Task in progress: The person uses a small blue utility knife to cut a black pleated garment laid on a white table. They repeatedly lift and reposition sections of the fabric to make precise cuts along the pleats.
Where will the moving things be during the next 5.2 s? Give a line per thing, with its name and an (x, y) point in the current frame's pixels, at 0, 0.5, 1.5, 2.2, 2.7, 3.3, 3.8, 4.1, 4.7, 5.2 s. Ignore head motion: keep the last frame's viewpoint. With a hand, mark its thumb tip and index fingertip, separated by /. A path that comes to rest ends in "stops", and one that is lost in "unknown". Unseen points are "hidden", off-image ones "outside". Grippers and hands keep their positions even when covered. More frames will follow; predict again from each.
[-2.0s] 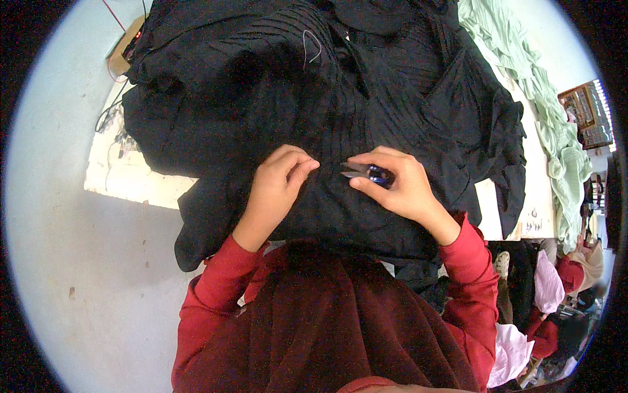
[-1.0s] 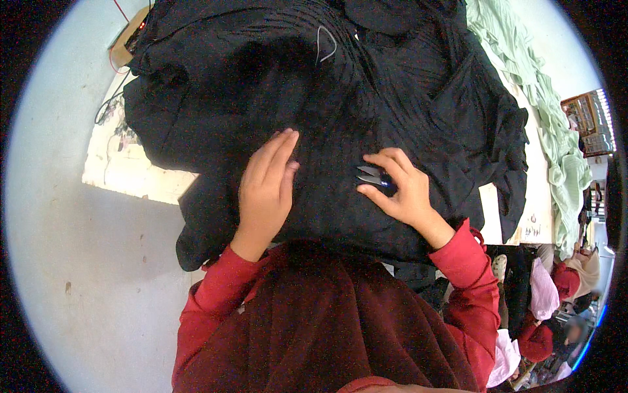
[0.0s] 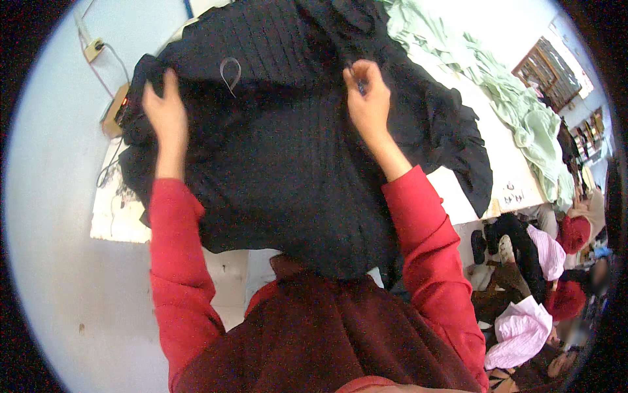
small blue thread snips: (360, 84) (372, 112) (387, 157) (376, 201) (353, 201) (343, 181) (348, 190) (347, 173) (351, 176) (355, 176)
black pleated garment: (280, 138) (283, 120) (282, 142) (288, 146) (296, 145) (290, 141) (294, 143) stops
left hand: (168, 71)/(155, 73) (232, 88)/(218, 86) (210, 158)/(198, 149) (269, 228)/(274, 197) (321, 169)/(316, 165) (301, 159)/(302, 158) (305, 170)/(304, 168) (292, 152)/(294, 146) (304, 166)/(303, 163) (306, 165)/(304, 164)
right hand: (346, 72)/(352, 68) (331, 97)/(358, 81) (371, 154)/(385, 133) (364, 202)/(362, 178) (350, 203)/(340, 177) (331, 185)/(331, 167) (336, 196)/(335, 177) (333, 183)/(336, 165) (337, 186)/(338, 172) (340, 185)/(341, 173)

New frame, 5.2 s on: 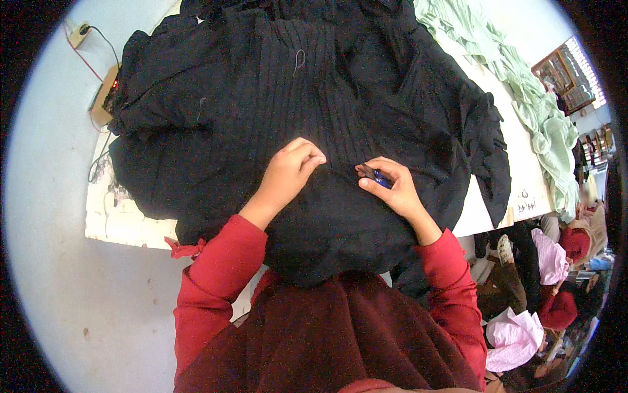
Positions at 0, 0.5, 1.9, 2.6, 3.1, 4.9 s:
small blue thread snips: (375, 176) (355, 164) (352, 167) (345, 166) (345, 164) (329, 236)
black pleated garment: (309, 130) (306, 128) (306, 130) (306, 128) (305, 127) (304, 145)
left hand: (321, 159)/(318, 157) (321, 157)/(320, 157) (318, 159)/(314, 159) (316, 156)/(314, 158) (314, 156)/(311, 157) (278, 225)/(279, 220)
right hand: (359, 185)/(359, 171) (341, 171)/(345, 158) (339, 174)/(341, 161) (332, 172)/(335, 162) (330, 169)/(334, 161) (320, 233)/(325, 221)

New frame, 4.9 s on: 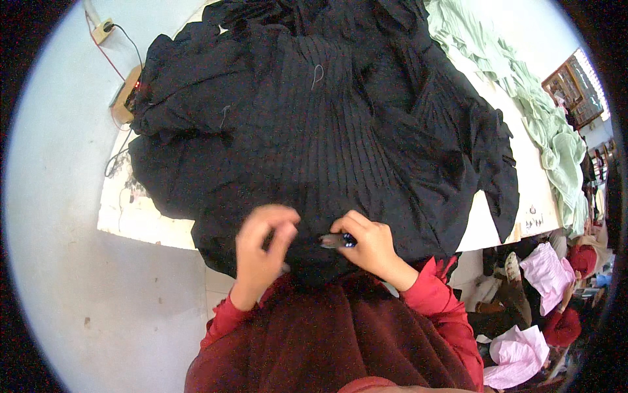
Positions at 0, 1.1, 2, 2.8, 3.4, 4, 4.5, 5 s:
small blue thread snips: (339, 241) (375, 175) (368, 209) (375, 204) (362, 215) (377, 211) (370, 213) (358, 203)
left hand: (291, 227)/(292, 222) (319, 221)/(315, 203) (321, 226)/(323, 211) (322, 230)/(322, 213) (338, 236)/(331, 215) (328, 233)/(328, 210) (327, 233)/(326, 209) (333, 236)/(328, 216)
right hand: (331, 238)/(336, 226) (345, 169)/(347, 165) (351, 217)/(356, 194) (347, 214)/(348, 181) (333, 212)/(340, 213) (355, 221)/(358, 188) (352, 213)/(359, 196) (328, 206)/(323, 188)

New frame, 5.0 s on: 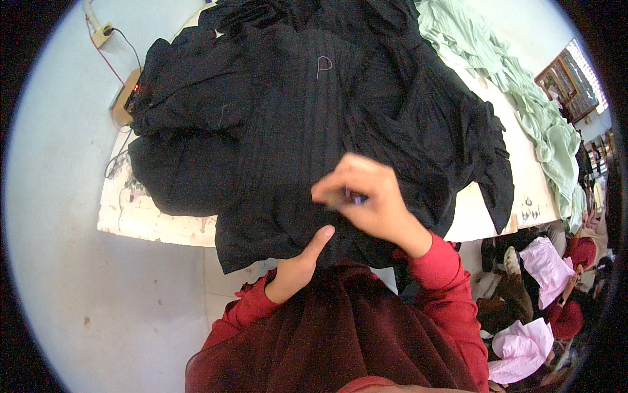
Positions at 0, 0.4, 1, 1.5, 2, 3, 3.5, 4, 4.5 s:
small blue thread snips: (351, 197) (363, 198) (366, 207) (362, 226) (352, 195) (361, 205) (363, 183) (355, 199) (345, 179)
left hand: (329, 233)/(324, 214) (327, 232)/(321, 214) (330, 236)/(326, 218) (301, 221)/(316, 211) (319, 227)/(316, 210) (311, 223)/(313, 209) (316, 226)/(311, 212) (317, 227)/(316, 212) (274, 373)/(385, 352)
right hand: (323, 202)/(318, 184) (343, 204)/(349, 187) (334, 226)/(333, 192) (326, 218)/(328, 213) (325, 203)/(326, 205) (333, 223)/(339, 186) (339, 189)/(346, 161) (332, 205)/(338, 187) (321, 184)/(328, 157)

